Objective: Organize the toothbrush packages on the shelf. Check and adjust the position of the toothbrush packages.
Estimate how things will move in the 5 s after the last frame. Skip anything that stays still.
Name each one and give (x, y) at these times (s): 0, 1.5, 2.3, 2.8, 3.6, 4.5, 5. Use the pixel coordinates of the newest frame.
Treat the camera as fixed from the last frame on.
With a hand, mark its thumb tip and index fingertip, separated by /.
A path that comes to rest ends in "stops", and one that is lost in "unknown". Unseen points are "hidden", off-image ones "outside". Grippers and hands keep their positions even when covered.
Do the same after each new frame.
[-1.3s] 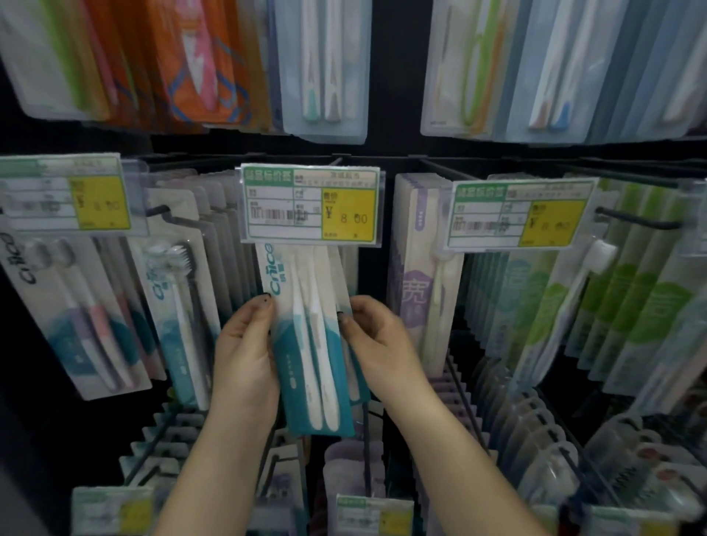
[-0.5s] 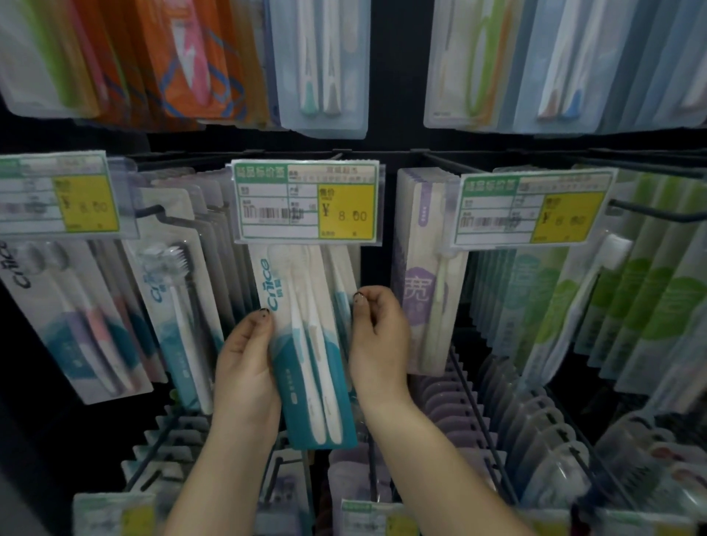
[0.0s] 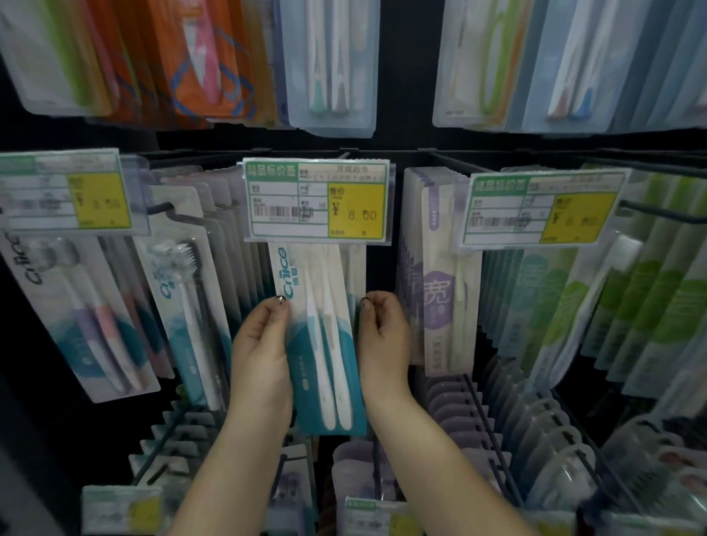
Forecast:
teal twin toothbrush pack: (320, 332) (324, 293) stops
green-label lavender toothbrush pack: (580, 309) (580, 309) (580, 309) (580, 309) (580, 309) (551, 299) (567, 299)
left hand: (284, 297)/(297, 304) (338, 302)/(296, 266) (692, 359)/(688, 313) outside outside (548, 270)/(538, 268) (550, 269)/(560, 279)
right hand: (365, 298)/(355, 300) (411, 323)/(392, 314) outside outside outside outside outside

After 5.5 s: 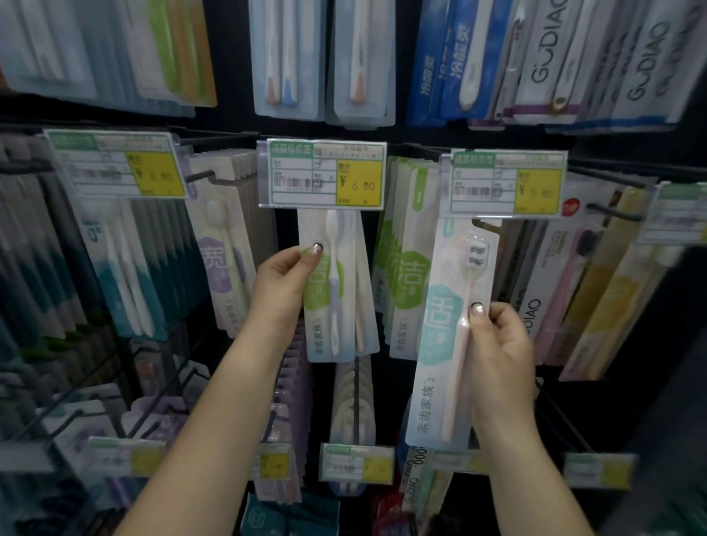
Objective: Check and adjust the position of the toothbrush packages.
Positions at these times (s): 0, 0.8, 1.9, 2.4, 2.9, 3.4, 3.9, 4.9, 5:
teal-label peach toothbrush pack: (453, 326) (437, 340) (359, 333) (351, 314) (348, 301) hidden hidden hidden hidden
green-label lavender toothbrush pack: (329, 279) (278, 328) (291, 330) (299, 303) (300, 298) (303, 303) (296, 340) (280, 361) (272, 366)
teal-label peach toothbrush pack: (365, 287) (326, 338) (339, 335) (338, 307) (339, 302) (341, 306) (348, 319) (351, 329) (345, 323)
left hand: (322, 245)/(335, 254) (279, 259)/(294, 259) (288, 262)/(297, 267) (290, 262)/(305, 262) (291, 260)/(307, 263) (294, 261)/(308, 266) (289, 259)/(312, 267) (288, 277)/(324, 276) (274, 282)/(310, 278)
right hand: (472, 300)/(463, 317) (452, 312)/(445, 330) (350, 284)/(354, 302) (340, 248)/(336, 264) (349, 244)/(347, 260) (349, 260)/(331, 262) (339, 273)/(322, 283) (349, 269)/(341, 295) (350, 273)/(341, 301)

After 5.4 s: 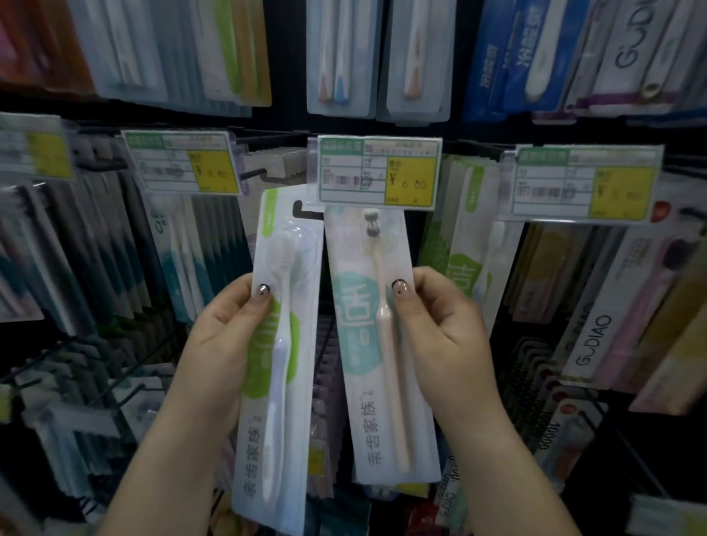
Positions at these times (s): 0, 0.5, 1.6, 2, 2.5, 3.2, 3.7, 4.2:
green-label lavender toothbrush pack: (278, 354) (280, 345) (362, 363) (371, 363) (348, 357) (320, 348) (311, 347) (301, 353)
teal-label peach toothbrush pack: (378, 332) (395, 344) (503, 324) (515, 313) (517, 315) (465, 323) (416, 306) (379, 279)
left hand: (275, 289)/(300, 275) (271, 286)/(295, 282) (360, 311)/(379, 309) (370, 308)/(391, 306) (336, 302)/(360, 304) (298, 296)/(316, 285) (286, 296)/(304, 278) (277, 301)/(297, 288)
right hand: (395, 277)/(374, 300) (401, 281)/(375, 292) (526, 288)/(495, 306) (538, 275)/(512, 290) (540, 277)/(514, 292) (472, 284)/(455, 297) (421, 265)/(413, 282) (391, 243)/(389, 269)

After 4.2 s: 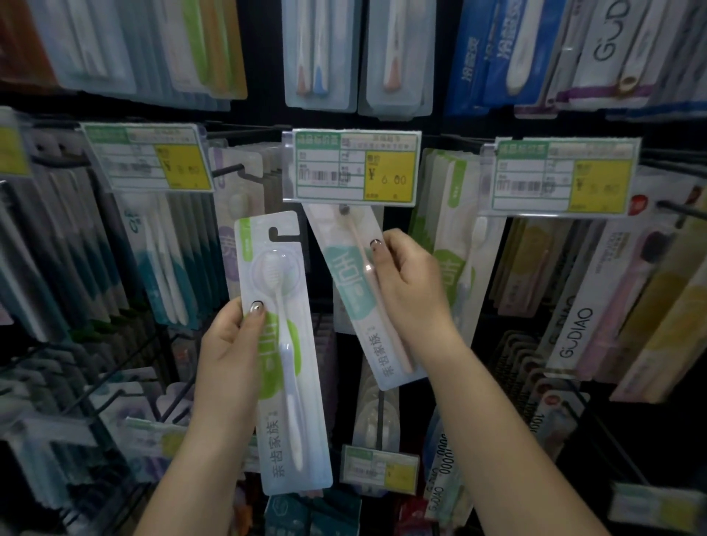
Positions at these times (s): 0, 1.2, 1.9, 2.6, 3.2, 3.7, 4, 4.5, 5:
green-label lavender toothbrush pack: (284, 354) (453, 297) (476, 293) (489, 281) (505, 269) (500, 275) (481, 271) (480, 277) (465, 276)
left hand: (258, 301)/(279, 288) (443, 253)/(445, 269) (471, 266)/(485, 257) (490, 271)/(487, 280) (495, 266)/(491, 279) (480, 253)/(489, 272) (455, 247)/(456, 272) (452, 257)/(454, 260) (470, 279)/(447, 244)
right hand: (375, 240)/(373, 267) (469, 317)/(447, 327) (512, 316)/(482, 320) (504, 230)/(484, 218) (517, 229)/(517, 210) (488, 255)/(507, 238) (505, 231)/(504, 207) (558, 283)/(558, 276) outside

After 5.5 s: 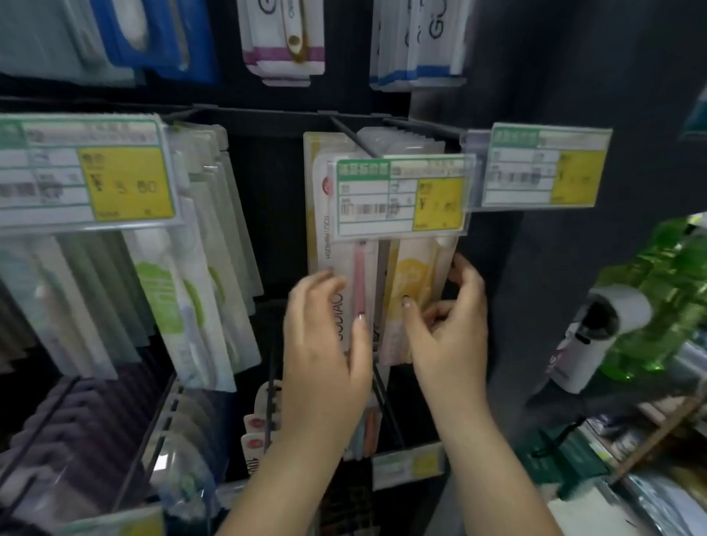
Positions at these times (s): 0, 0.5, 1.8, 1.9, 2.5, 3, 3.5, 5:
pink GUDIAO toothbrush pack: (348, 271) (349, 274) (326, 319) (328, 324) (334, 359) (342, 395) (390, 440) (371, 458)
green GUDIAO toothbrush pack: hidden hidden (355, 334) (356, 340) (368, 378) (390, 404) hidden (482, 357)
pair of yellow toothbrush packs: (414, 282) (415, 280) (424, 296) (428, 297) (455, 308) stops
left hand: (358, 311)/(347, 274) (342, 267)/(339, 272) (313, 280)/(327, 276) (314, 293)/(328, 280) (322, 318)/(338, 315) (314, 331)/(350, 338) (350, 369)/(389, 382) (352, 473)/(350, 415)
right hand: (404, 294)/(445, 247) (408, 299)/(439, 253) (422, 319)/(438, 269) (422, 322)/(440, 272) (358, 360)/(347, 344) (378, 377)/(360, 358) (397, 412)/(376, 386) (502, 335)/(457, 334)

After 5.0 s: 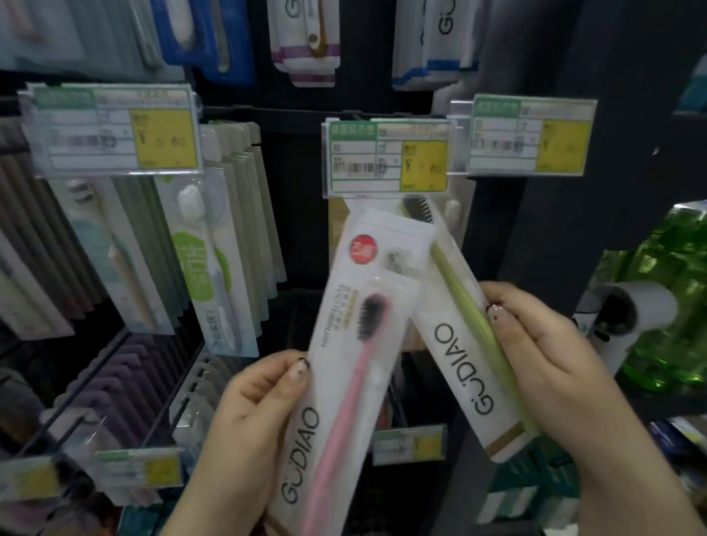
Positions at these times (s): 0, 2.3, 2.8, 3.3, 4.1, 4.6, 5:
pink GUDIAO toothbrush pack: (348, 387) hidden hidden (249, 362) hidden hidden hidden
green GUDIAO toothbrush pack: (470, 320) hidden hidden (283, 398) hidden hidden hidden
pair of yellow toothbrush packs: (451, 227) (414, 267) (429, 289) (456, 326) hidden hidden (354, 357)
right hand: (490, 301)/(446, 298) (413, 274)/(404, 270) unknown

